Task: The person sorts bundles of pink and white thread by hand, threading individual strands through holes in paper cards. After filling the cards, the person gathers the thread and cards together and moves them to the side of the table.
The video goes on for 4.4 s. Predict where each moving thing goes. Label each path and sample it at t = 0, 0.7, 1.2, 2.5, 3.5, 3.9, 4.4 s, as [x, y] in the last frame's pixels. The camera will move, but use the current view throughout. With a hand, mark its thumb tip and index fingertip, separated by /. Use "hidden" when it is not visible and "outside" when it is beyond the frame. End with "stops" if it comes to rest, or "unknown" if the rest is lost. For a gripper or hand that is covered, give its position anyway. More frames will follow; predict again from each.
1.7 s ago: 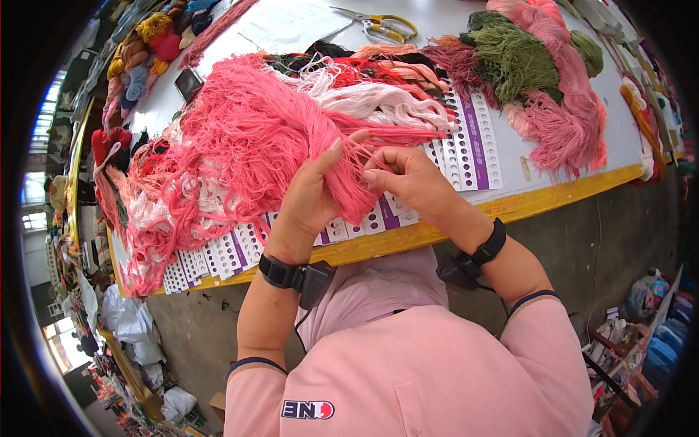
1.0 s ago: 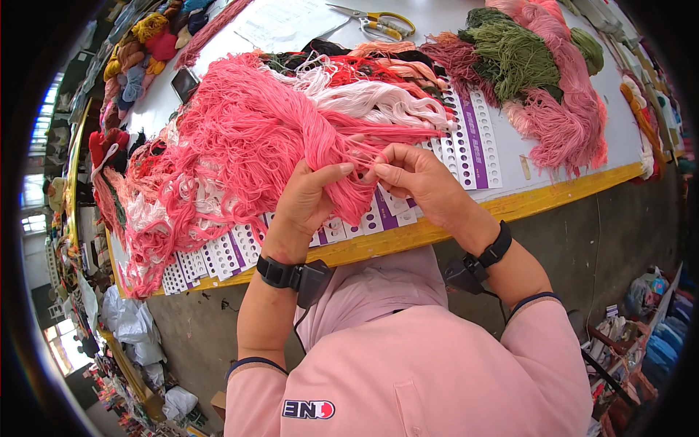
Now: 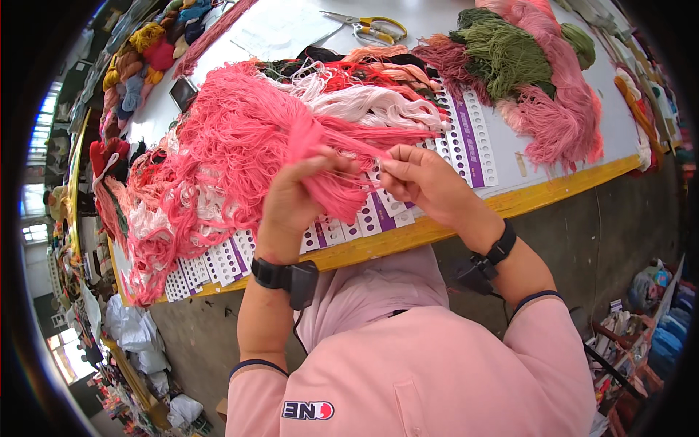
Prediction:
bright pink thread skein: [268, 129] [251, 118] [324, 100] [333, 103] [319, 118] [297, 112] [190, 102]
left hand: [334, 163]/[340, 147] [189, 85]/[187, 98] [444, 134]/[451, 135] [446, 128]/[449, 131] [315, 85]/[320, 93] [247, 70]/[245, 79] [93, 56]/[102, 49]
right hand: [386, 163]/[382, 172] [626, 163]/[624, 153] [462, 133]/[465, 135] [458, 140]/[464, 147] [442, 135]/[442, 145] [440, 132]/[443, 144] [463, 131]/[460, 136]

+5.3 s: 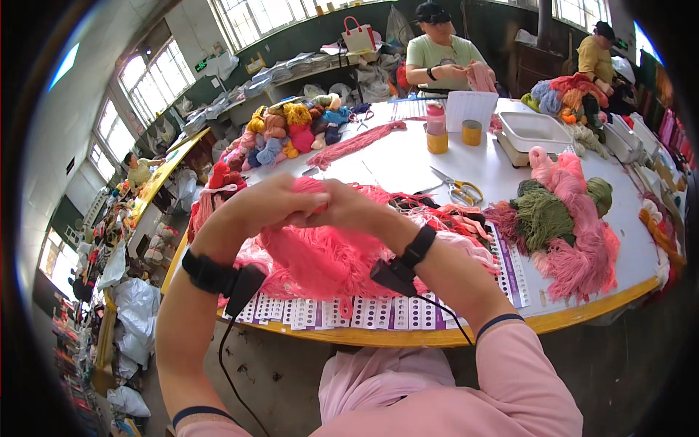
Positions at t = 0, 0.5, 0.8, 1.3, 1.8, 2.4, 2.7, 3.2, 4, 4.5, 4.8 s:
bright pink thread skein: [311, 238] [292, 232] [323, 198] [304, 189] [281, 191] [315, 160] [339, 136] [351, 138] [350, 142] [387, 111] [291, 115]
left hand: [322, 196]/[309, 214] [260, 183]/[275, 159] [262, 203]/[260, 197] [269, 184]/[276, 172] [242, 136]/[249, 126] [291, 181]/[300, 185] [302, 208]/[296, 196] [349, 185]/[342, 170] [355, 166]/[362, 167] [284, 223]/[284, 217] [230, 237]/[225, 236]
right hand: [301, 219]/[293, 186] [292, 249]/[295, 247] [318, 217]/[318, 211] [318, 197]/[326, 189] [268, 166]/[270, 150] [267, 61]/[276, 67] [298, 63]/[304, 63] [344, 40]/[343, 47] outside/[317, 7] outside [214, 67]/[219, 63]

